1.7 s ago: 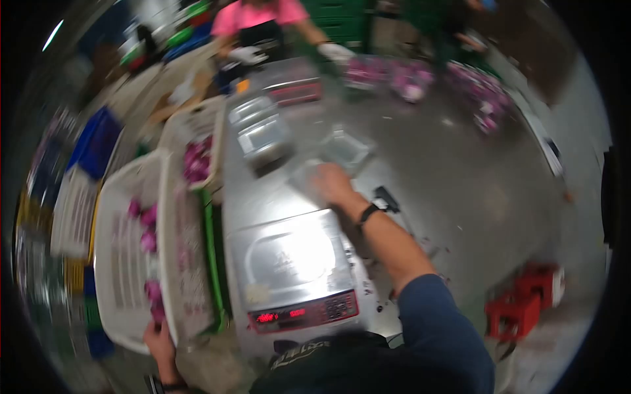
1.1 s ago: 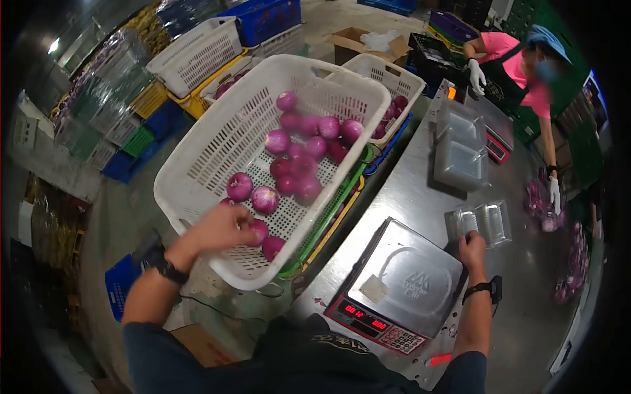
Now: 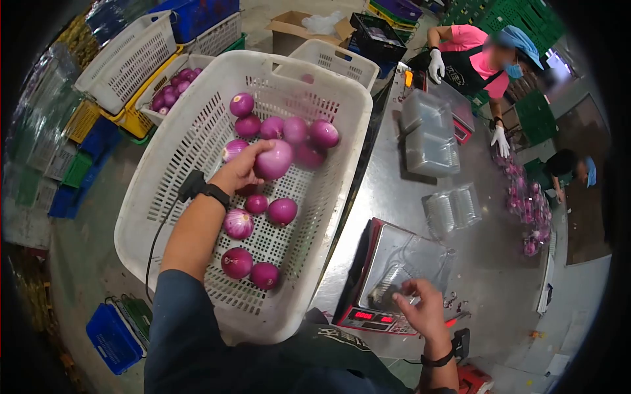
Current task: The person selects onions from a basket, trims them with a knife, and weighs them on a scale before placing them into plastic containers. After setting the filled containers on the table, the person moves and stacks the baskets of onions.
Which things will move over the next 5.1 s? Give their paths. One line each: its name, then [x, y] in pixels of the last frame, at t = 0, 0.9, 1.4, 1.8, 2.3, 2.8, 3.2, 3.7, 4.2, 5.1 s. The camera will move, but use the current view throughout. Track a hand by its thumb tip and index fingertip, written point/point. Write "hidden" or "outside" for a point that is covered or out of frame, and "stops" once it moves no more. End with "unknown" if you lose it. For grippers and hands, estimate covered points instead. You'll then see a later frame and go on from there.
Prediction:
peeled red onion: [274, 159] [426, 294] [418, 296] [411, 293] [411, 293] [409, 289] [407, 286] [392, 282] [375, 280] [362, 270]
peeled red onion: [295, 130] [295, 130] [296, 130] [288, 131] [316, 157] [427, 320] [447, 319] [440, 310] [409, 299] [398, 278]
left hand: [269, 141]/[276, 149] [271, 150]/[261, 142] [301, 142]/[293, 116] [298, 137]/[289, 118] [331, 186]/[336, 136] [446, 344]/[441, 307] [432, 317]/[449, 294] [415, 317]/[439, 292] [409, 317]/[424, 293] [383, 319]/[376, 306]
right hand: [396, 299]/[406, 288] [412, 304]/[444, 281] [403, 302]/[437, 284] [428, 302]/[444, 292] [449, 313]/[457, 305] [429, 352]/[465, 321] [454, 344]/[466, 317] [450, 337]/[466, 310] [423, 330]/[455, 307] [446, 283]/[455, 263]

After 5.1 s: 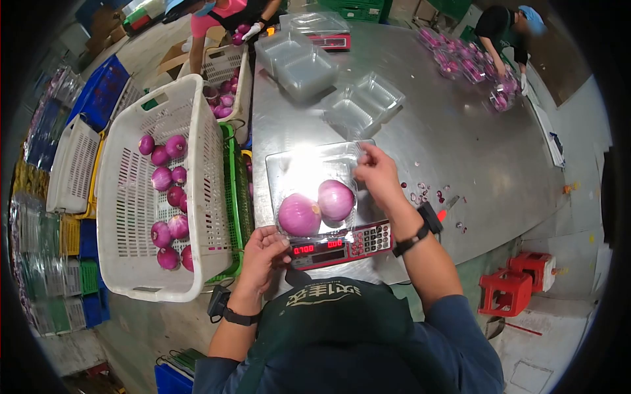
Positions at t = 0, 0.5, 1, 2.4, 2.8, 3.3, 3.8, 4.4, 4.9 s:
clear plastic clamshell container: [315, 195] [319, 211] [333, 199] [494, 104] stops
clear plastic clamshell container: hidden hidden hidden [383, 103] [367, 101] [353, 104] [350, 107] [332, 106] [326, 182]
left hand: [284, 240]/[278, 231] [284, 236]/[284, 236] [305, 227]/[301, 219] [183, 264]/[170, 262] [180, 267]/[178, 273] [181, 266]/[181, 273] [140, 227]/[134, 224] [169, 183]/[163, 176] [209, 144]/[200, 138]
right hand: [354, 172]/[360, 148] [359, 236]/[358, 224] [375, 231]/[378, 227] [455, 127]/[455, 127] [352, 110]/[355, 107] [343, 117]/[348, 118] [347, 121]/[352, 121] [340, 139]/[351, 135] [308, 245]/[309, 223]

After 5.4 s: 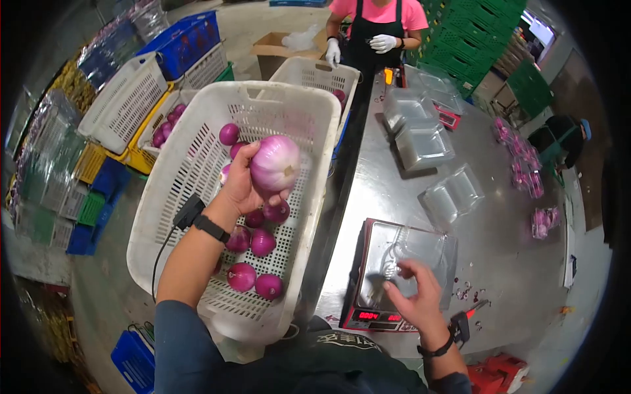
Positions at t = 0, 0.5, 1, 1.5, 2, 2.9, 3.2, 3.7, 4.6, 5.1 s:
peeled red onion: [275, 163] [409, 300] [416, 297] [416, 297] [411, 293] [412, 289] [421, 293] [437, 301] [424, 293] [424, 292]
peeled red onion: [230, 134] [230, 134] [230, 134] [230, 134] [230, 134] [238, 143] [224, 132] [248, 221] [397, 295] [394, 292]
left hand: [259, 144]/[292, 157] [383, 329]/[379, 287] [348, 332]/[347, 311] [351, 328]/[349, 314] [195, 253]/[190, 234] [248, 145]/[231, 143] [220, 127]/[226, 125] [248, 255]/[260, 179] [405, 312]/[414, 287] [381, 315]/[377, 302]
right hand: [387, 287]/[403, 266] [395, 324]/[426, 277] [448, 304]/[465, 287] [450, 306]/[459, 295] [401, 304]/[429, 281] [394, 294]/[429, 272] [405, 302]/[432, 274] [448, 319]/[457, 280] [424, 313]/[444, 285] [453, 265]/[459, 250]

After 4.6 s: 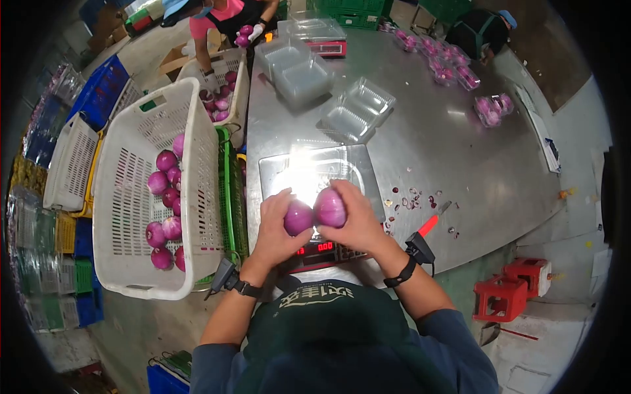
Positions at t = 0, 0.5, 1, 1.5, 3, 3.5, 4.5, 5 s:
clear plastic clamshell container: [318, 192] [319, 189] [321, 212] [380, 202] [420, 67] hidden hidden hidden
clear plastic clamshell container: hidden hidden [366, 112] [366, 112] [352, 108] [345, 112] [309, 192] [309, 192]
peeled red onion: [331, 207] [332, 206] [332, 206] [381, 199] hidden hidden hidden hidden
peeled red onion: [299, 218] [297, 216] [297, 216] [350, 201] hidden hidden hidden hidden
peeled red onion: [156, 234] [156, 234] [156, 234] [156, 234] [156, 234] [156, 234] [125, 186] [247, 181]
left hand: [307, 230]/[296, 198] [277, 239]/[275, 230] [282, 236]/[279, 235] [333, 216]/[330, 212] [146, 193]/[135, 170] [130, 222]/[124, 216] [112, 200]/[124, 168] [133, 191]/[140, 171]
right hand: [326, 225]/[334, 186] [349, 166]/[358, 150] [357, 239]/[359, 216] [394, 208]/[398, 197] [336, 113]/[341, 107] [333, 126]/[339, 125] [238, 226]/[243, 193] [232, 196]/[255, 148]

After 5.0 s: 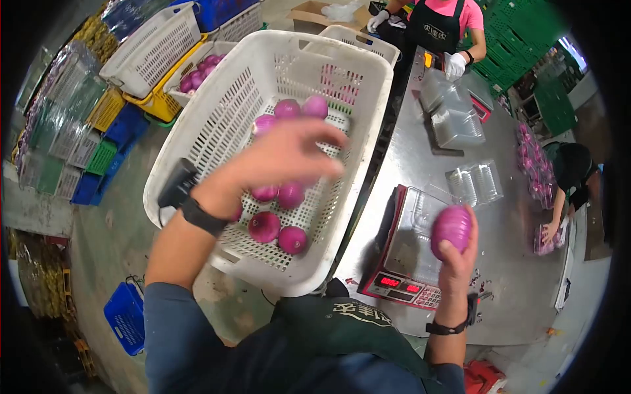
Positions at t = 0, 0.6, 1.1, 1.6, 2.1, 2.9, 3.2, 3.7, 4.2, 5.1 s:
clear plastic clamshell container: [426, 241] [426, 241] [426, 241] [426, 241] [426, 241] [426, 241] [426, 241] [444, 255] [436, 265] [494, 283]
peeled red onion: [452, 232] [436, 251] [442, 258] [438, 253] [482, 277] [456, 264] [458, 267] [460, 270] [460, 270] [506, 286]
peeled red onion: [312, 168] [311, 169] [311, 158] [350, 235] [445, 282] [432, 266] [427, 266] [426, 266] [426, 266] [500, 280]
left hand: [333, 162]/[340, 137] [308, 178]/[312, 164] [314, 166]/[309, 161] [330, 254]/[337, 192] [447, 306]/[448, 258] [431, 278]/[442, 254] [428, 281]/[435, 253] [410, 286]/[404, 273] [401, 276]/[399, 273] [468, 286]/[463, 272]
right hand: [441, 242]/[464, 205] [435, 258]/[463, 241] [471, 280]/[482, 274] [430, 266]/[454, 242] [499, 278]/[485, 262] [445, 282]/[469, 252] [449, 279]/[473, 254] [469, 272]/[488, 243] [448, 292]/[447, 278] [499, 283]/[490, 276]

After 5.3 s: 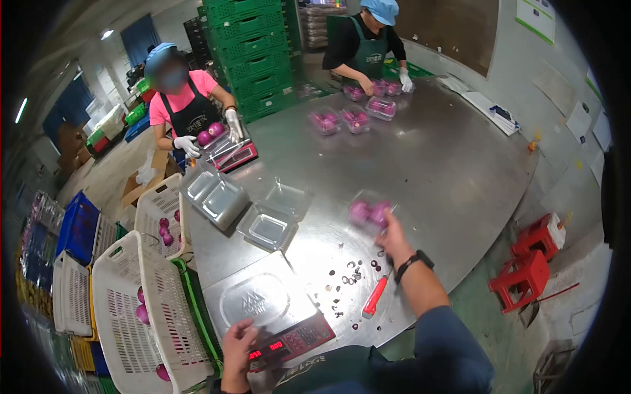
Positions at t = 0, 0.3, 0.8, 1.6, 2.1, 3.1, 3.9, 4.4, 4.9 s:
clear plastic clamshell container: [372, 214] [398, 135] [398, 135] hidden hidden hidden hidden hidden hidden
clear plastic clamshell container: [275, 214] [275, 214] [263, 217] [258, 219] [240, 305] [249, 303] stops
peeled red onion: [381, 214] [406, 138] [406, 138] hidden hidden hidden hidden hidden hidden
peeled red onion: [360, 211] [390, 132] [390, 132] hidden hidden hidden hidden hidden hidden
peeled red onion: [163, 349] [163, 349] [163, 349] [161, 343] [117, 324] [223, 320] [224, 318] [228, 318] [322, 287]
peeled red onion: [143, 313] [143, 313] [143, 313] [143, 313] [143, 314] [141, 314] [127, 313] [110, 325] [245, 318]
left hand: [255, 329]/[251, 322] [188, 345]/[186, 341] [126, 357]/[122, 353] [171, 352]/[160, 340] [110, 319]/[122, 313] [125, 310]/[123, 309] [119, 305]/[124, 305] [93, 329]/[104, 312] [243, 337]/[220, 309]
right hand: [384, 212]/[381, 217] [359, 196]/[366, 193] [252, 236]/[255, 224] [254, 239]/[260, 236] [245, 334]/[242, 323] [220, 332]/[228, 301] [229, 319]/[245, 297] [230, 332]/[228, 303] [310, 300]/[332, 274]

